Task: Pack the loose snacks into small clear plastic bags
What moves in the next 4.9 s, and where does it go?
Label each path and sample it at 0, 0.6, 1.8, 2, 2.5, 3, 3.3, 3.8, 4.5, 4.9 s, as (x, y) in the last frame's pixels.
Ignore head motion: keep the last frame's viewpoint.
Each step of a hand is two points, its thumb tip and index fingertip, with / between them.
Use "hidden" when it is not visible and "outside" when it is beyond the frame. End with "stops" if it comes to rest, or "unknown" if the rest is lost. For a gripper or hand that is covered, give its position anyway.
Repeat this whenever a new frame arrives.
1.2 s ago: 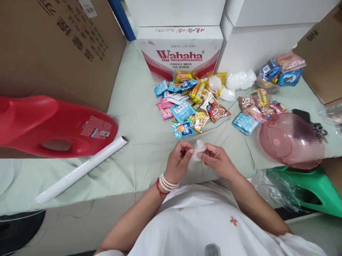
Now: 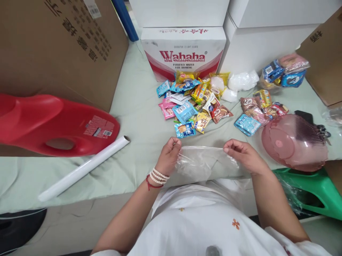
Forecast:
clear plastic bag: (202, 161) (200, 154) (198, 149) (198, 148) (192, 156) (211, 148) (201, 156) (204, 158) (200, 161) (207, 156)
left hand: (185, 141)/(181, 147) (190, 145)/(196, 153) (175, 153)/(177, 150) (179, 169)/(173, 153) (176, 170)/(177, 153) (202, 158)/(202, 165) (171, 146)/(176, 151) (192, 154)/(189, 148) (190, 155)/(188, 160) (173, 144)/(175, 150)
right hand: (222, 150)/(224, 153) (214, 148)/(213, 149) (183, 171)/(181, 170) (183, 172)/(180, 170) (201, 158)/(203, 161) (210, 165)/(210, 159) (231, 159)/(230, 161) (210, 148)/(210, 142) (209, 155)/(208, 144) (240, 129)/(243, 122)

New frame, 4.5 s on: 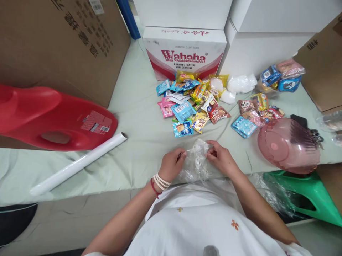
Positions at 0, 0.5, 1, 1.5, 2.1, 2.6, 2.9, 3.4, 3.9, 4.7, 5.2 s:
clear plastic bag: (197, 160) (203, 156) (200, 156) (207, 157) (203, 155) (204, 154) (205, 149) (203, 149) (189, 149) (199, 147) (195, 147)
brown snack packet: (219, 114) (219, 114) (219, 114) (218, 115) (199, 151) (203, 151) (203, 151) (201, 149) (194, 149) (200, 147) (196, 147)
left hand: (186, 154)/(184, 159) (170, 142)/(172, 148) (179, 153)/(187, 147) (179, 157)/(192, 149) (184, 160)/(187, 146) (171, 171)/(184, 167) (180, 144)/(179, 148) (187, 139)/(183, 124) (183, 142)/(185, 141) (200, 152)/(204, 146) (190, 154)/(190, 150)
right hand: (206, 154)/(205, 143) (237, 130)/(240, 123) (212, 166)/(206, 161) (223, 120)/(216, 110) (207, 156)/(199, 146) (224, 181)/(214, 179) (228, 156)/(224, 156) (210, 135)/(207, 132) (202, 162)/(188, 156) (208, 145)/(205, 146) (197, 155)/(197, 141)

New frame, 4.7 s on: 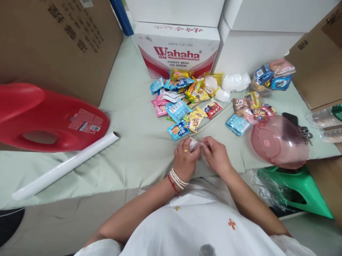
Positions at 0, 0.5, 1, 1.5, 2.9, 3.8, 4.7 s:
clear plastic bag: (193, 146) (188, 146) (198, 150) (266, 137) hidden hidden hidden
brown snack packet: (193, 146) (189, 145) (198, 150) (266, 136) hidden hidden hidden
wrapped light blue snack packet: (238, 124) (238, 124) (238, 124) (238, 124) (277, 126) hidden (266, 124)
wrapped pinkish-brown snack packet: (246, 114) (246, 114) (246, 114) (246, 114) (246, 114) (244, 117) (274, 152)
left hand: (195, 151)/(198, 145) (184, 152)/(184, 149) (198, 158)/(203, 157) (171, 161)/(174, 162) (170, 169)/(176, 166) (170, 169)/(177, 166) (172, 166)/(177, 165)
right hand: (202, 144)/(199, 145) (191, 153)/(191, 140) (204, 155)/(200, 143) (269, 132)/(268, 130) (281, 129)/(292, 122) (242, 117)/(248, 115) (269, 149)/(267, 148)

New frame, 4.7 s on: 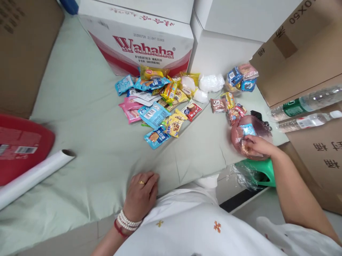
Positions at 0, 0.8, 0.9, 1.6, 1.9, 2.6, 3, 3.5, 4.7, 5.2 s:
wrapped brown snack packet: (218, 105) (217, 106) (215, 107) (254, 136) (252, 138) (252, 138) (252, 138) (252, 138) hidden hidden
wrapped orange-red cookie packet: (234, 115) (234, 115) (234, 115) (234, 115) (233, 116) (219, 119) (260, 125) (246, 133) stops
wrapped red snack packet: (240, 110) (240, 110) (240, 110) (240, 110) (240, 110) (240, 110) (240, 110) (240, 110) (250, 128) (252, 128)
right hand: (244, 144)/(242, 143) (216, 107)/(216, 103) (216, 107)/(217, 106) (255, 128)/(257, 129) (231, 110)/(237, 113) (220, 114)/(220, 112) (263, 123)/(264, 122) (258, 113)/(257, 115) (253, 123)/(253, 126) unknown

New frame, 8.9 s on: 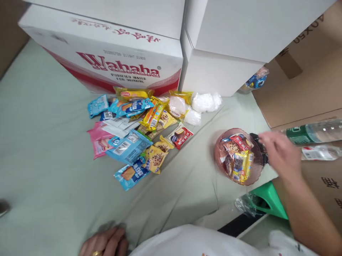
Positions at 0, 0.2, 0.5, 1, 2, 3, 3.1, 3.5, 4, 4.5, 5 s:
wrapped red snack packet: (241, 143) (241, 143) (236, 122) (230, 108) stops
wrapped yellow snack packet: (243, 166) (243, 166) (239, 135) (236, 122) stops
translucent pink bowl: (239, 156) (239, 155) (236, 130) (233, 117) stops
clear plastic bag: hidden hidden hidden hidden (172, 206) (144, 222) (145, 224) (145, 208) (140, 228) (154, 237) (159, 222)
right hand: (261, 138)/(257, 136) (234, 181)/(238, 174) (228, 148)/(229, 146) (204, 125)/(203, 121) (173, 214)/(177, 207) (135, 243)/(148, 227) (146, 227)/(156, 218) (166, 211)/(170, 207) (173, 237)/(167, 229) (164, 210)/(168, 199) (164, 238)/(168, 232)

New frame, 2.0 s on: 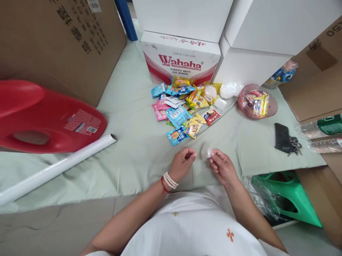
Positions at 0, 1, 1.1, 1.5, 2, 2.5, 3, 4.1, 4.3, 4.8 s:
clear plastic bag: (207, 152) (191, 154) (192, 155) (190, 150) (189, 156) (196, 166) (197, 162) (193, 163) (193, 164) (191, 166)
left hand: (200, 154)/(197, 157) (187, 159)/(184, 162) (181, 157)/(178, 160) (174, 152)/(172, 150) (183, 142)/(181, 148) (185, 153)/(188, 152) (186, 150)/(188, 153) (183, 150)/(181, 157) (185, 150)/(184, 157) (166, 148)/(167, 154)
right hand: (210, 153)/(210, 157) (189, 159)/(192, 160) (194, 153)/(197, 156) (204, 155)/(205, 156) (209, 169)/(204, 166) (204, 150)/(203, 150) (202, 168)/(203, 171) (211, 148)/(210, 146) (202, 154)/(202, 155) (217, 150)/(218, 152)

